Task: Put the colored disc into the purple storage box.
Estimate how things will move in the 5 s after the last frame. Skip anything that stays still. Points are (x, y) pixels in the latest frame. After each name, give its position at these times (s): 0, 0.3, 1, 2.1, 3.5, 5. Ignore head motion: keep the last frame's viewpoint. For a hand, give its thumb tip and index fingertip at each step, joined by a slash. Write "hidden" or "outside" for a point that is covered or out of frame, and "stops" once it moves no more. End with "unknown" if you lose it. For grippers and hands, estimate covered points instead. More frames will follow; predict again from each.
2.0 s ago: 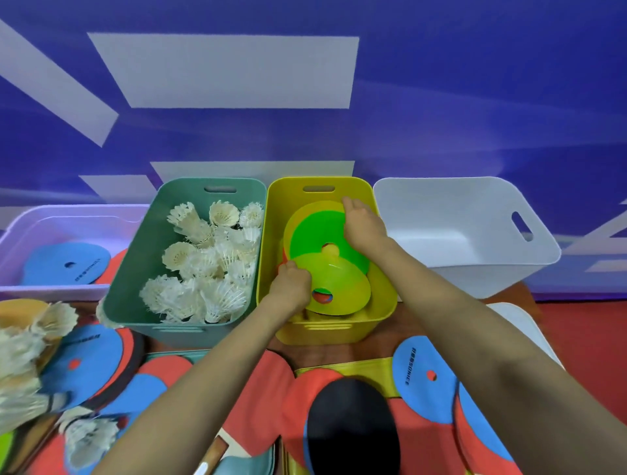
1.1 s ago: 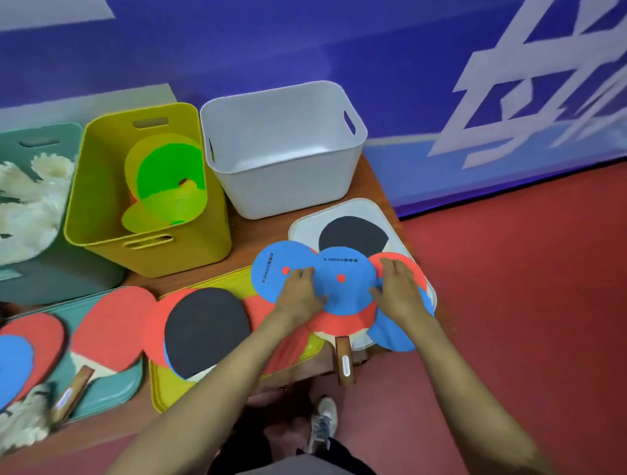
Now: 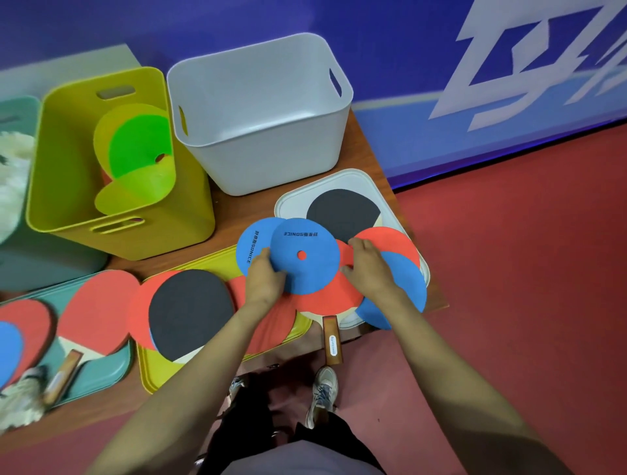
blue flat disc: (304, 257) (285, 260) (149, 215) outside outside outside
red flat disc: (388, 245) (388, 247) (207, 217) outside outside outside
blue flat disc: (400, 287) (400, 287) hidden hidden hidden (385, 287)
left hand: (280, 273)/(279, 259) (263, 280)/(259, 266) (99, 230)/(89, 204) outside outside (354, 282)/(349, 250)
right hand: (345, 265)/(351, 242) (345, 263)/(351, 241) (216, 177)/(203, 168) outside outside (385, 288)/(408, 254)

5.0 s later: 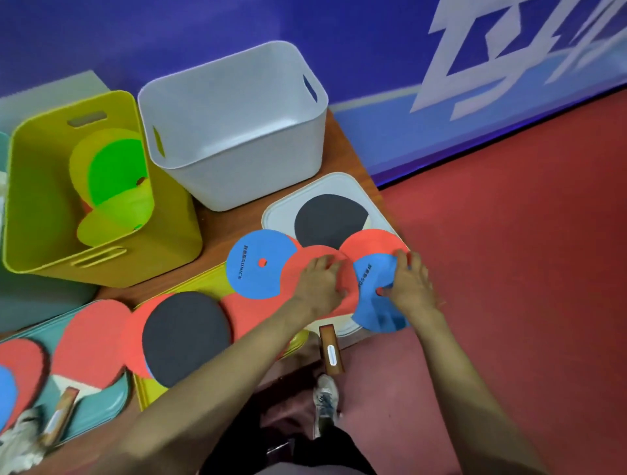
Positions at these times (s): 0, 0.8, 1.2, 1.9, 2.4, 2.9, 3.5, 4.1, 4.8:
blue flat disc: (377, 292) (365, 232) (297, 216) outside outside outside outside outside outside
red flat disc: (372, 245) (337, 225) (268, 181) outside outside outside outside outside outside
left hand: (347, 288)/(339, 255) (344, 228)/(332, 230) (279, 214)/(261, 208) outside outside outside outside outside outside
right hand: (379, 291)/(399, 254) (378, 220)/(363, 208) (310, 193)/(307, 186) outside outside outside outside outside outside

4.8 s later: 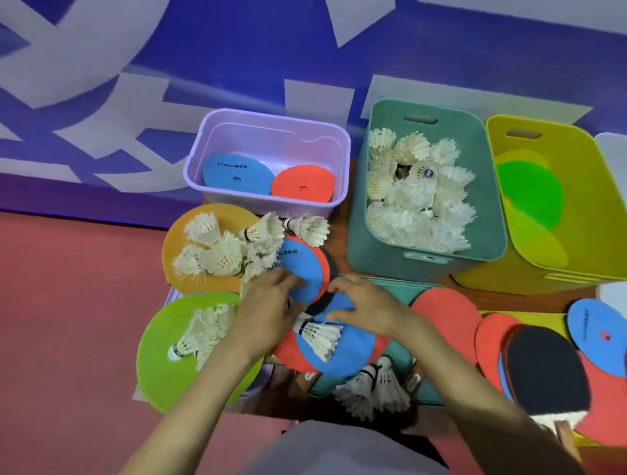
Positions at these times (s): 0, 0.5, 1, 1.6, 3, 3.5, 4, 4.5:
white shuttlecock: (319, 338) (334, 334) (349, 329) (438, 240) (422, 207) (440, 225) hidden hidden
white shuttlecock: (389, 387) (385, 384) (407, 355) (505, 239) (453, 218) (466, 232) hidden hidden
white shuttlecock: (358, 392) (358, 392) (358, 392) (358, 392) (358, 392) (358, 392) (358, 392) (366, 367)
left hand: (302, 306)/(303, 286) (334, 345)/(349, 318) (336, 332)/(350, 311) (448, 244)/(437, 216) (434, 196)/(410, 202) (453, 217)/(442, 207) (396, 388)/(381, 373) (378, 364)/(381, 361)
right hand: (327, 317)/(327, 290) (395, 406)/(371, 352) (428, 348)/(400, 336) (519, 231)/(527, 209) (461, 209)/(472, 221) (479, 218)/(475, 211) (417, 399)/(404, 371) (408, 380)/(386, 352)

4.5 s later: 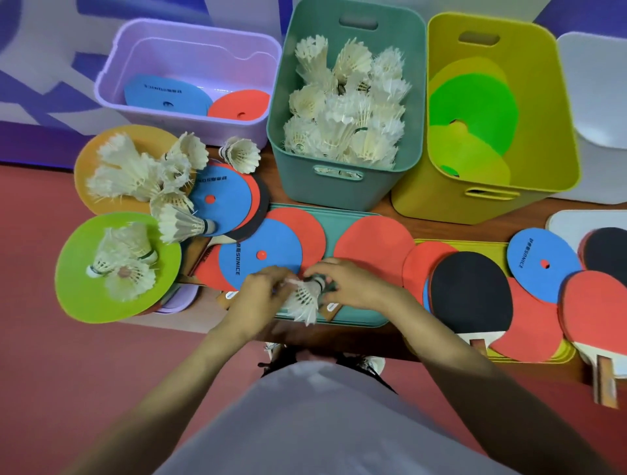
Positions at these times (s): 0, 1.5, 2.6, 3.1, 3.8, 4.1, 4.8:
white shuttlecock: (306, 297) (317, 92) hidden hidden hidden hidden hidden
white shuttlecock: (143, 176) (143, 176) (153, 173) (161, 94) (323, 76) (323, 91) hidden
white shuttlecock: (174, 171) hidden (177, 180) (217, 118) (380, 87) (362, 91) hidden
left hand: (290, 283)/(294, 281) (301, 70)/(305, 45) (153, 184)/(145, 166) (148, 108)/(147, 110) (298, 64)/(308, 64) (293, 80)/(306, 84) (300, 93)/(306, 68)
right hand: (323, 299)/(305, 275) (326, 84)/(322, 49) (189, 171)/(183, 165) (235, 103)/(228, 95) (396, 74)/(391, 79) (385, 98)/(375, 107) (325, 73)/(333, 45)

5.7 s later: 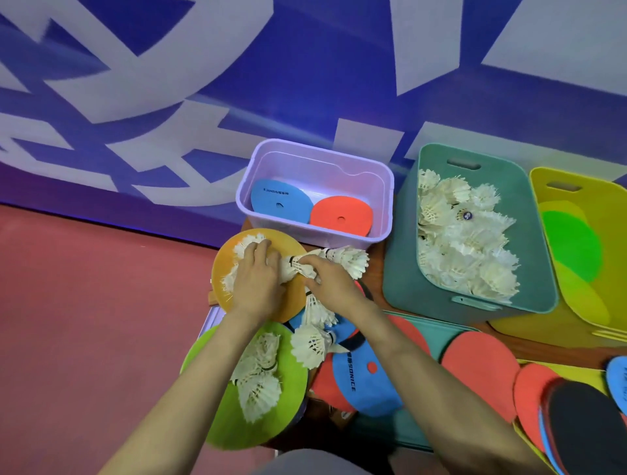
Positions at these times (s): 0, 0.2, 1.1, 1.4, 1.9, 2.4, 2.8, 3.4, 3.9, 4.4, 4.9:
white shuttlecock: (284, 269) (286, 273) (466, 188) (456, 158) (443, 153) (423, 176) stops
white shuttlecock: (306, 264) (314, 258) (513, 206) (502, 185) (473, 184) (467, 189) (475, 188) hidden hidden hidden hidden
white shuttlecock: (317, 309) (317, 309) (317, 309) (317, 309) (317, 309) (317, 309) (317, 309) (317, 309) (342, 278) (357, 227) (445, 196)
white shuttlecock: (312, 345) (312, 345) (312, 345) (312, 345) (312, 345) (312, 345) (312, 345) (312, 345) (359, 311) (393, 243) (486, 221)
left hand: (271, 297)/(269, 271) (275, 274)/(278, 260) (473, 205)/(464, 201) (456, 172)/(452, 175) (446, 162)/(446, 163) (445, 192)/(439, 197) (463, 200)/(455, 186) (349, 293)/(357, 273) (335, 288)/(346, 282) (389, 247)/(380, 252) (478, 217)/(471, 219)
right hand: (306, 280)/(298, 261) (321, 272)/(313, 254) (527, 218)/(521, 197) (521, 189)/(510, 174) (480, 191)/(462, 188) (479, 198)/(468, 177) (478, 210)/(477, 183) (406, 303)/(394, 277) (403, 323)/(386, 293) (450, 278)/(445, 267) (546, 237)/(543, 225)

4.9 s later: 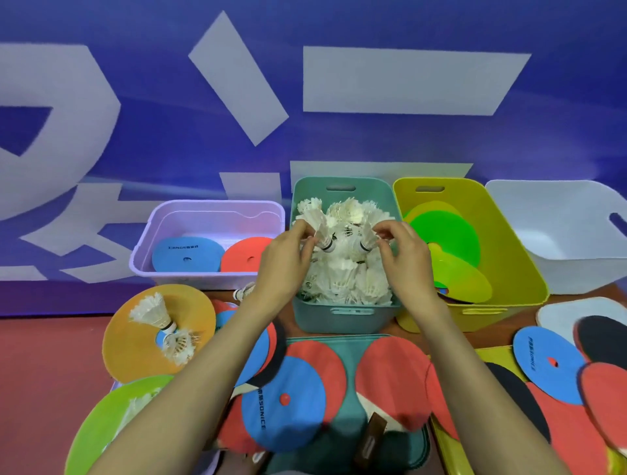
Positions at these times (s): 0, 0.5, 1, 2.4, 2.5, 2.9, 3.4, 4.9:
white shuttlecock: (313, 221) (337, 212) (348, 209) (345, 211) (344, 212) (328, 225) hidden hidden
white shuttlecock: (370, 233) (375, 197) (368, 208) (368, 209) (367, 209) (356, 215) hidden hidden
white shuttlecock: (153, 312) (153, 312) (153, 312) (153, 312) (153, 312) (153, 312) (153, 312) (237, 250)
white shuttlecock: (245, 292) (245, 292) (245, 292) (245, 292) (245, 292) (245, 292) (246, 297) (289, 268)
left hand: (315, 236)/(310, 239) (330, 220)/(334, 219) (333, 221)/(342, 222) (329, 231)/(335, 233) (328, 233)/(332, 234) (327, 233)/(323, 217) (197, 321)/(198, 306) (228, 268)/(241, 251)
right hand: (381, 240)/(374, 230) (386, 198)/(379, 189) (383, 207)/(372, 199) (380, 217)/(366, 220) (380, 218)/(367, 219) (352, 225)/(349, 203) (241, 306)/(233, 286) (297, 274)/(288, 265)

